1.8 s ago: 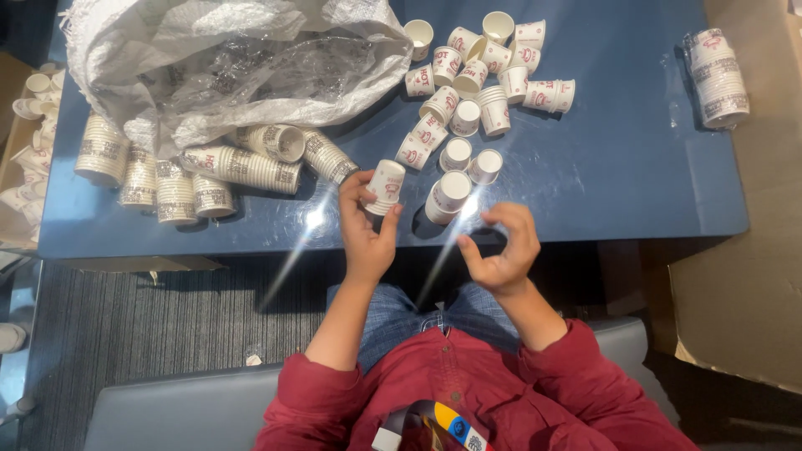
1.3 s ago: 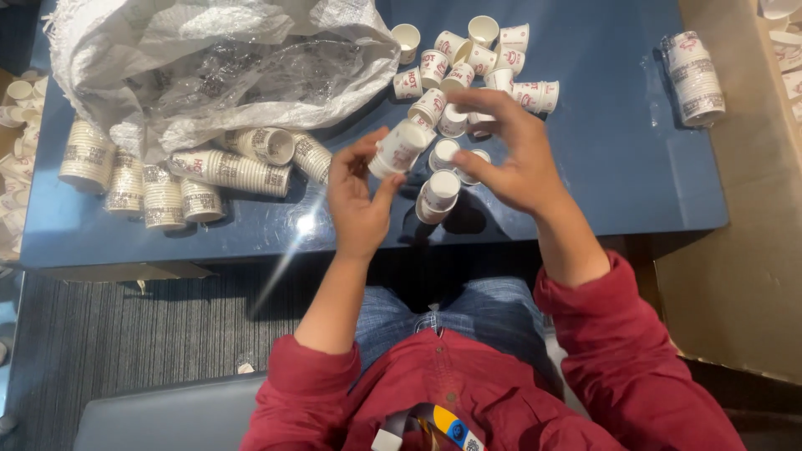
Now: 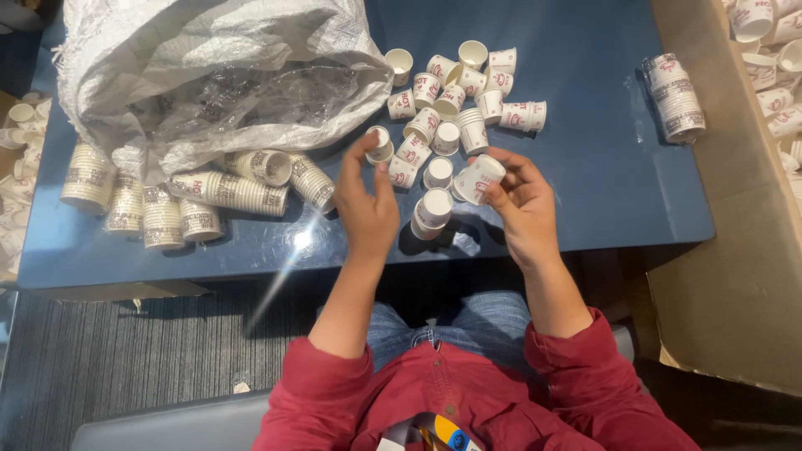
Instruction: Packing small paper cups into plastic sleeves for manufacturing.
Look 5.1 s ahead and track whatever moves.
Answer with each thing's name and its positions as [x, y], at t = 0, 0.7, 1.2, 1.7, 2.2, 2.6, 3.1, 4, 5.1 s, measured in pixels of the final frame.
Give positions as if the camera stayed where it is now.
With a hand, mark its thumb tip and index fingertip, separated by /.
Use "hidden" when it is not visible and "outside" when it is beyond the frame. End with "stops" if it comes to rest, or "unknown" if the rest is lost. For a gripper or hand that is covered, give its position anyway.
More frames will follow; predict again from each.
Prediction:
white paper cup with red print: [477, 178] [451, 197] [434, 196] [440, 202] [435, 208] [429, 210] hidden hidden hidden
white paper cup with red print: [402, 172] [402, 172] [402, 172] [402, 172] [402, 172] [402, 172] [403, 172] [446, 204] [453, 196]
left hand: [383, 166]/[373, 139] [434, 211]/[433, 184] [418, 197]/[422, 167] [421, 208]/[431, 186] [415, 213]/[424, 193] [411, 223]/[420, 198] [397, 195]/[401, 159] [440, 218]/[427, 181] [434, 207]/[435, 180]
right hand: [488, 184]/[490, 152] [456, 212]/[470, 169] [456, 202]/[455, 177] [458, 210]/[457, 188] [450, 215]/[449, 195] [442, 224]/[444, 199] [485, 179]/[492, 158] [456, 222]/[470, 186] [464, 213]/[472, 181]

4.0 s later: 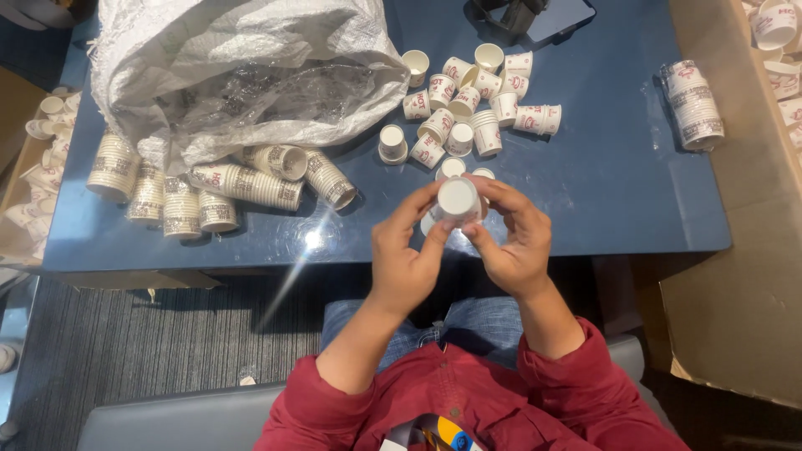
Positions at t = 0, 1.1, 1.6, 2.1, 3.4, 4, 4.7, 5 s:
white paper cup with red print: [482, 178] [482, 178] [482, 178] [482, 178] [503, 189] [487, 196] [453, 196] [450, 197]
left hand: [450, 217]/[438, 179] [444, 205]/[446, 178] [431, 207]/[435, 187] [429, 214]/[434, 194] [390, 230]/[394, 203] [440, 219]/[440, 192] [434, 207]/[444, 178] [435, 209]/[439, 182]
right hand: [466, 221]/[480, 186] [473, 213]/[482, 181] [455, 215]/[459, 188] [453, 219]/[455, 193] [502, 201]/[510, 161] [488, 211]/[504, 167] [460, 206]/[461, 167] [459, 209]/[457, 175]

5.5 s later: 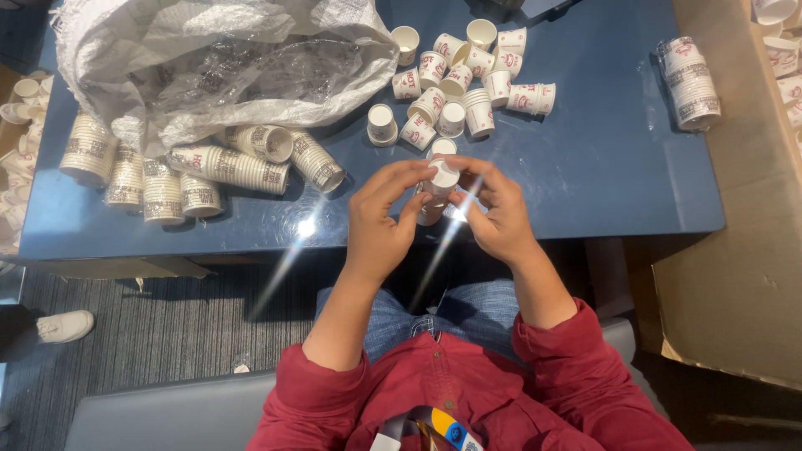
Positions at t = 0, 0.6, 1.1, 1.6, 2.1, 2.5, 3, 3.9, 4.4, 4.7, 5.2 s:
white paper cup with red print: [442, 149] [442, 149] [465, 145] [438, 150] [430, 147] [470, 134] [471, 138] [456, 163] [443, 172] [441, 171] [432, 178]
left hand: [426, 195]/[430, 169] [439, 232]/[372, 155] [414, 214]/[383, 150] [426, 171]/[418, 142] [413, 164]/[402, 144] [381, 158]/[376, 156] [373, 155]/[374, 155] [446, 198]/[431, 147] [428, 185]/[431, 145] [424, 184]/[436, 154] [421, 193]/[432, 177]
right hand: [451, 197]/[449, 164] [476, 165]/[485, 131] [453, 160]/[464, 126] [436, 167]/[445, 131] [426, 165]/[441, 129] [467, 142]/[483, 114] [472, 147]/[482, 118] [473, 186]/[483, 163] [458, 191]/[469, 167] [455, 193]/[463, 169] [448, 200]/[454, 178]

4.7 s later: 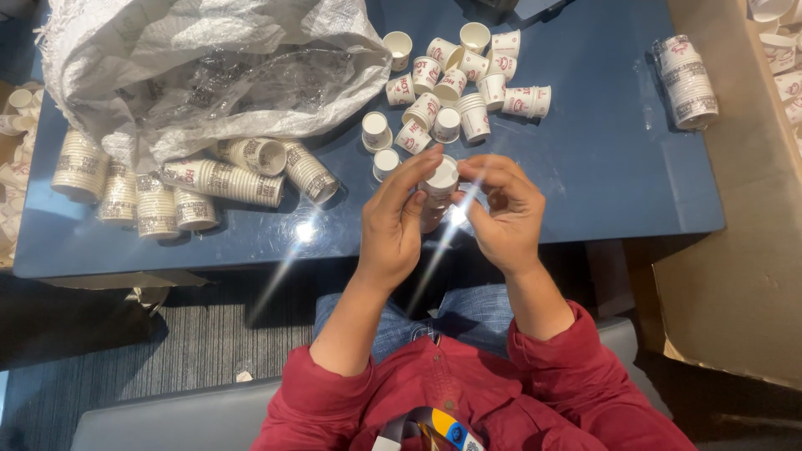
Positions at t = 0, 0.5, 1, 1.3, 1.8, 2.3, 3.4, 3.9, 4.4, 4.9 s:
tall stack of paper cups: [431, 212] [426, 209] [418, 204] [421, 204] [438, 208] [480, 177] [507, 171] [508, 165] [501, 178] [498, 190]
clear plastic sleeve: hidden hidden hidden hidden hidden hidden [403, 199] [407, 201] [385, 195] [367, 210]
left hand: [423, 188]/[436, 157] [421, 196]/[431, 180] [417, 215]/[420, 190] [423, 229]/[410, 178] [433, 236]/[421, 188] [254, 85]/[192, 30] [386, 199]/[368, 185] [371, 204]/[363, 193] [356, 211]/[351, 205] [397, 232]/[400, 220]
right hand: [455, 196]/[464, 172] [448, 202]/[454, 180] [436, 217]/[443, 191] [426, 233]/[450, 170] [432, 237]/[431, 202] [453, 213]/[459, 172] [466, 211]/[470, 175] [463, 208]/[477, 189] [456, 217]/[471, 198] [459, 229]/[470, 212]

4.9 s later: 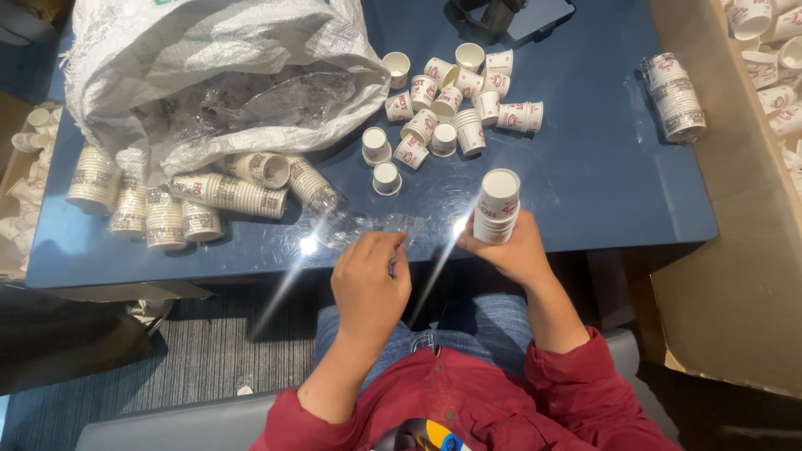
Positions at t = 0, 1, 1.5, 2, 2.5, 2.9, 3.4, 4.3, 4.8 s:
tall stack of paper cups: [496, 207] [494, 231] [470, 250] [475, 250] [453, 262] [451, 263] [451, 264] [446, 254] [450, 254]
clear plastic sleeve: [370, 228] [390, 243] [362, 238] [381, 218] [370, 219] [374, 217] [372, 220] [386, 205] [391, 193]
left hand: [400, 249]/[401, 237] [406, 239]/[401, 232] [422, 252]/[423, 226] [414, 252]/[421, 223] [402, 238]/[403, 225] [399, 244]/[411, 231] [411, 266]/[428, 229] [406, 246]/[408, 230] [416, 233]/[425, 215]
right hand: [461, 244]/[471, 227] [478, 268]/[486, 233] [475, 285]/[483, 256] [480, 287]/[488, 258] [461, 296]/[468, 269] [465, 298]/[468, 269] [462, 301]/[467, 271] [445, 280]/[467, 257] [445, 277]/[459, 241]

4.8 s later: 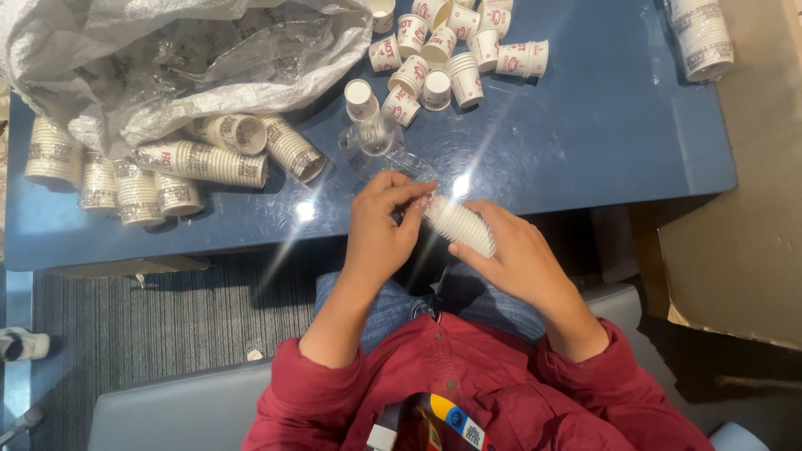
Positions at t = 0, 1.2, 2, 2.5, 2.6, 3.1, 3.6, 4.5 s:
clear plastic sleeve: [391, 155] [424, 140] [413, 155] [409, 147] [411, 147] [420, 138] [405, 146] [387, 170]
left hand: [419, 200]/[430, 180] [401, 197]/[383, 180] [427, 215]/[414, 178] [442, 209]/[450, 195] [443, 211]/[448, 195] [446, 225]/[424, 196] [433, 221]/[429, 224] [436, 229]/[418, 188]
right hand: [452, 248]/[466, 208] [453, 241]/[459, 198] [460, 243]/[474, 191] [454, 241]/[466, 188] [457, 240]/[468, 196] [475, 240]/[472, 202] [479, 245]/[473, 210] [464, 263]/[468, 218]

